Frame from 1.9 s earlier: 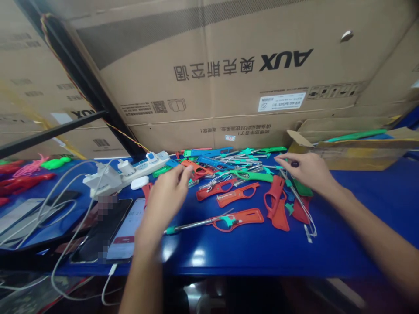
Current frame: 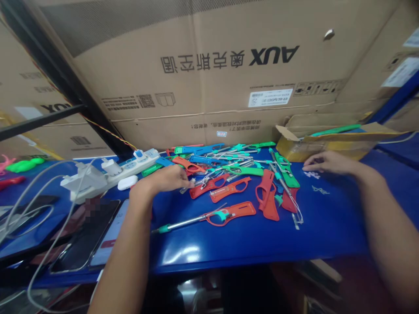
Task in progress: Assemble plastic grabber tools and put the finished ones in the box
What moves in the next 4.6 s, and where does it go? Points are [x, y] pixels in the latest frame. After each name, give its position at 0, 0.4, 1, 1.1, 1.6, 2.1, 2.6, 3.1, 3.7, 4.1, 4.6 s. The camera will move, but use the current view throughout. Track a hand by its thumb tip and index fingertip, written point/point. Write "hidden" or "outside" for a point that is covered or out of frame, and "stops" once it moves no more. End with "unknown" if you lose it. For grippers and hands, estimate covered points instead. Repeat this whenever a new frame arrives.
small dark-handled screwdriver: hidden [316, 157] [273, 167] [272, 166] hidden hidden hidden [271, 171] [270, 181] [259, 201] [254, 202]
small clear plastic cartridge: [185, 188] [209, 166] [237, 174] [239, 177] [240, 176] [243, 178] [246, 179] [247, 170] [253, 183] [245, 208] [241, 206]
tiny white plastic lever: hidden [300, 164] [250, 172] [247, 171] [247, 177] [251, 178] [253, 179] [255, 170] [245, 183] [235, 210] [232, 207]
left hand: [195, 184]/[185, 189] [215, 170]/[211, 169] [236, 177]/[234, 173] [239, 180]/[235, 175] [242, 180]/[236, 175] [244, 179]/[241, 178] [248, 180]/[244, 179] [247, 173]/[246, 168] [235, 195]/[230, 192] [226, 211]/[223, 210] [227, 211]/[227, 210]

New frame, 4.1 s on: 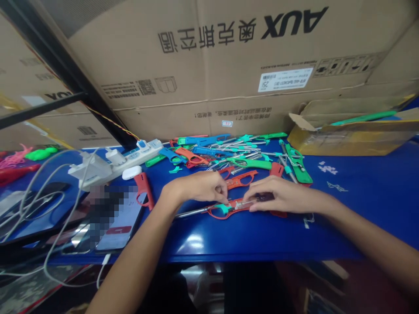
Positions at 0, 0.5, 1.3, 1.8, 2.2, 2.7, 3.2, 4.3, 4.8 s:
small dark-handled screwdriver: [264, 196] [259, 196] [258, 196] [258, 198] [256, 199] [256, 202] hidden hidden hidden
small clear plastic cartridge: [249, 202] [245, 200] [243, 200] stops
left hand: [228, 204]/[226, 203] [229, 204]/[229, 203] [228, 203]/[229, 203] [224, 202]/[229, 204] [223, 203]/[228, 204] [223, 203]/[229, 204] [222, 203]/[228, 206] [219, 223]/[220, 208] [218, 220]/[217, 208]
right hand: [251, 212]/[243, 208] [248, 206]/[245, 204] [247, 204]/[244, 204] [246, 204]/[243, 204] [246, 205]/[244, 206] [245, 206]/[244, 208] [243, 207]/[239, 207] [246, 202]/[240, 201] [246, 205]/[241, 205]

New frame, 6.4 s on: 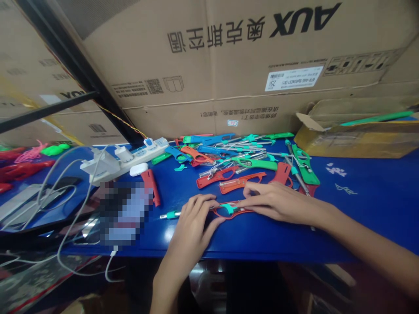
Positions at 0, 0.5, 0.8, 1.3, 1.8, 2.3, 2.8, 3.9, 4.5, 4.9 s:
red plastic cover half: [242, 182] [242, 182] [242, 182] [242, 182] [242, 182] [241, 180] [256, 164] [245, 203] [238, 209] [239, 208]
left hand: [221, 217]/[221, 207] [222, 218]/[220, 207] [212, 211]/[212, 201] [208, 208]/[212, 207] [210, 211]/[211, 210] [208, 207]/[211, 207] [210, 210]/[211, 195] [224, 214]/[232, 200] [210, 209]/[216, 202] [210, 210]/[216, 205]
right hand: [248, 208]/[235, 209] [251, 203]/[238, 197] [263, 176]/[254, 170] [253, 215]/[246, 203] [252, 211]/[246, 202] [251, 183]/[243, 177] [259, 168]/[262, 173] [255, 205]/[243, 194] [250, 216]/[249, 207] [249, 214]/[243, 204]

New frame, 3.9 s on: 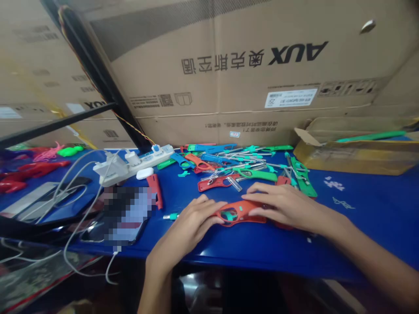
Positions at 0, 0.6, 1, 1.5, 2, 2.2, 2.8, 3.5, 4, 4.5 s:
red tool body with green trigger and metal rod: [238, 215] [232, 217] [233, 216] [235, 216] [234, 217] [235, 216] [234, 216] [233, 198] [244, 172] [239, 178]
red plastic cover half: [242, 210] [237, 216] [237, 215] [238, 215] [238, 215] [239, 215] [238, 215] [236, 198] [247, 171] [242, 177]
left hand: [222, 220]/[231, 207] [209, 214]/[215, 208] [209, 216]/[215, 212] [212, 214]/[214, 210] [211, 213]/[213, 212] [212, 213]/[215, 211] [211, 212]/[213, 213] [216, 201]/[219, 188] [230, 169]/[235, 167] [228, 177]/[236, 174]
right hand: [252, 213]/[242, 202] [247, 223]/[247, 215] [246, 222]/[241, 211] [246, 221]/[241, 210] [245, 223]/[240, 213] [246, 221]/[242, 211] [245, 222]/[242, 212] [250, 199]/[243, 193] [261, 177]/[260, 174] [244, 182]/[251, 177]

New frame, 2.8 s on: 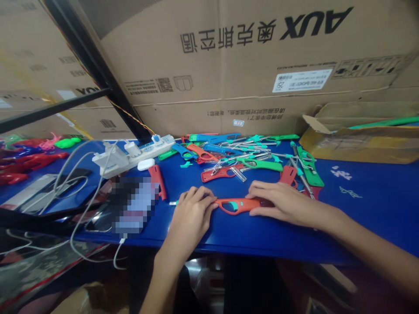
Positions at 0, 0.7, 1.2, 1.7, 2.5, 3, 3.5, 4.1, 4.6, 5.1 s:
red tool body with green trigger and metal rod: [240, 207] [238, 189] [249, 162] [244, 168] [252, 168] [263, 157] [262, 159] [265, 164] [262, 169] [263, 173]
red plastic cover half: [244, 205] [242, 189] [253, 161] [248, 167] [256, 168] [267, 157] [265, 159] [268, 164] [265, 170] [265, 173]
silver metal sleeve tube: hidden hidden hidden hidden hidden hidden hidden [230, 160] [237, 164] [223, 167]
left hand: [216, 203]/[218, 204] [221, 192]/[224, 179] [235, 159]/[240, 158] [232, 168]/[241, 164] [247, 173]/[252, 169] [217, 151]/[217, 136] [215, 151]/[221, 146] [227, 162]/[232, 155] [238, 167]/[241, 161] [248, 174]/[250, 166]
right hand: [251, 213]/[247, 203] [256, 189]/[249, 183] [268, 167]/[266, 164] [250, 172]/[256, 167] [252, 172]/[264, 173] [263, 164]/[282, 165] [265, 163]/[266, 159] [269, 165]/[261, 164] [259, 172]/[252, 168] [255, 175]/[259, 176]

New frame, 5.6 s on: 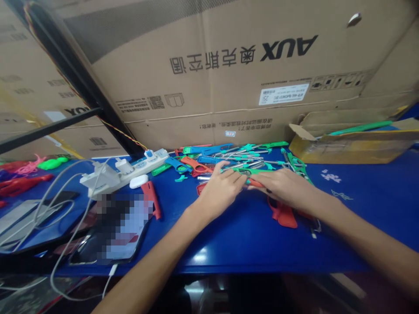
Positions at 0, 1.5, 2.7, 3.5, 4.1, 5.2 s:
red tool body with green trigger and metal rod: [257, 183] [256, 206] [246, 206] [242, 196] [241, 196] [245, 200]
red plastic cover half: [259, 183] [261, 205] [251, 206] [246, 194] [245, 194] [250, 198]
small dark-handled screwdriver: hidden [386, 192] hidden [267, 187] [266, 189] [283, 176]
silver metal sleeve tube: [204, 182] [197, 196] [191, 200] [184, 208] stops
left hand: [244, 182]/[245, 180] [266, 214]/[253, 201] [253, 214]/[250, 203] [252, 203]/[244, 195] [253, 202]/[245, 194] [260, 208]/[257, 198]
right hand: [250, 186]/[255, 186] [349, 193]/[348, 192] unknown

